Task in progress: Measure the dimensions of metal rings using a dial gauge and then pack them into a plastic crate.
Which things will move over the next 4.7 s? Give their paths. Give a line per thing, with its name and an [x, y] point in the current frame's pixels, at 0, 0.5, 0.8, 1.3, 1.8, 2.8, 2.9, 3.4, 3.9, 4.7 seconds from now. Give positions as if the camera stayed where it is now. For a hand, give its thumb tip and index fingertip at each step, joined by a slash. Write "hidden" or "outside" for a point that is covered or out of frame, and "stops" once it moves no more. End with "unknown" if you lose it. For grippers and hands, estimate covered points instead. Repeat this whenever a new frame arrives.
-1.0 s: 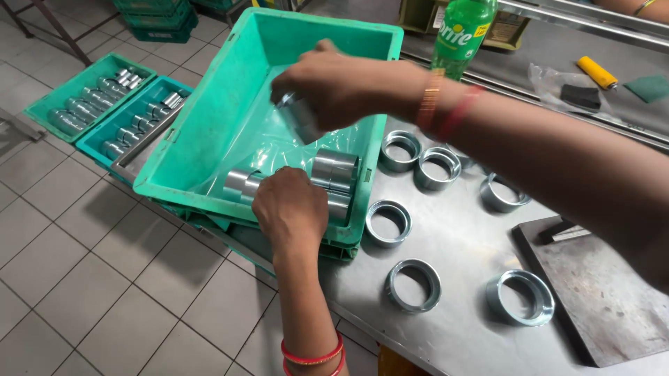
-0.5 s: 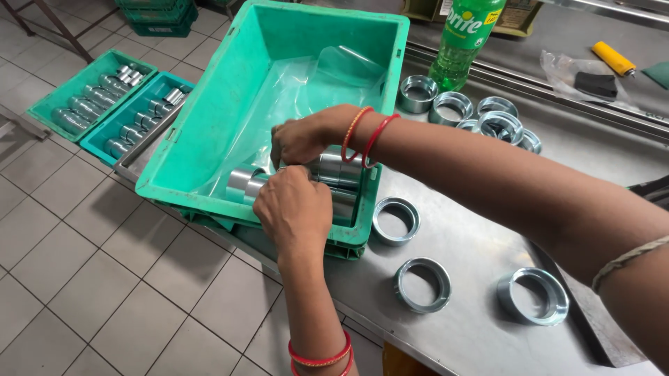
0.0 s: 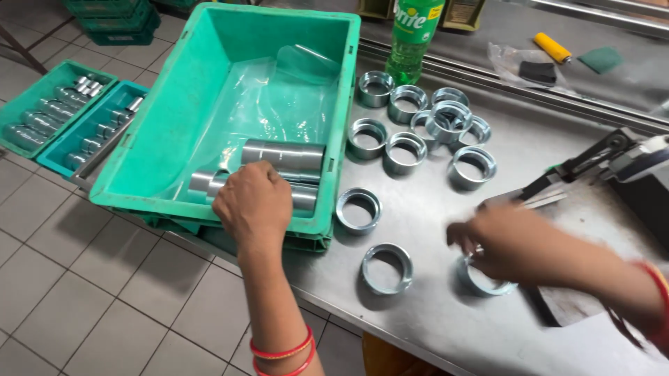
shiny metal ring: [487, 274] [413, 259] [390, 263] [379, 140] [214, 140] [234, 144] stops
shiny metal ring: [387, 269] [387, 269] [380, 280] [368, 133] [201, 149] [215, 141] stops
shiny metal ring: [405, 153] [405, 153] [405, 153] [405, 153] [402, 153] [397, 155] [397, 157] [415, 107] [229, 94] [191, 148]
shiny metal ring: [367, 138] [367, 138] [367, 138] [367, 138] [367, 138] [367, 138] [367, 138] [394, 103] [207, 113] [188, 175]
left hand: [270, 180]/[276, 183] [267, 181]/[275, 187] [272, 182]/[276, 186] [275, 181]/[279, 195] [281, 183]/[277, 194] [280, 175]/[284, 186] [280, 175]/[285, 187] [279, 171]/[284, 190] [282, 172]/[286, 188] [286, 169]/[283, 183]
right hand: [468, 261]/[447, 241] [423, 288]/[390, 247] [406, 308]/[356, 263] [388, 162]/[343, 90] [226, 137]/[190, 139] [391, 164]/[395, 139] [393, 169]/[389, 142] [404, 122]/[407, 114] [262, 102]/[233, 92] [223, 139]/[183, 141]

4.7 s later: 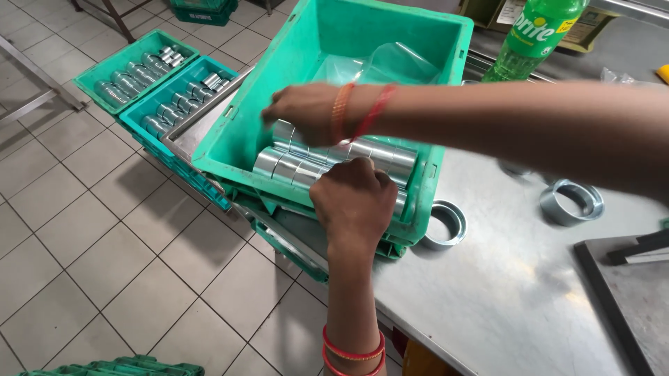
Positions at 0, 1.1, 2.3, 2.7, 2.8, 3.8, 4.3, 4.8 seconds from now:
shiny metal ring: [284, 133] [312, 125] stops
shiny metal ring: [443, 225] [428, 98] [279, 159] stops
shiny metal ring: [511, 122] [511, 122] [511, 122] [463, 114] [455, 113] [306, 90] [263, 125] [303, 86]
shiny metal ring: [475, 99] [475, 99] [475, 99] [475, 99] [473, 101] [471, 155] stops
left hand: [377, 172]/[369, 185] [376, 171]/[376, 194] [378, 169]/[374, 192] [376, 168]/[376, 190] [377, 167]/[377, 190] [385, 169]/[379, 187] [386, 168]/[377, 182] [388, 166]/[383, 190]
right hand: [312, 129]/[274, 124] [443, 124]/[444, 102] [475, 44]/[478, 42] [471, 126]/[481, 110] [468, 129]/[477, 117] [326, 83]/[299, 73] [259, 103]/[252, 110] [315, 76]/[295, 73]

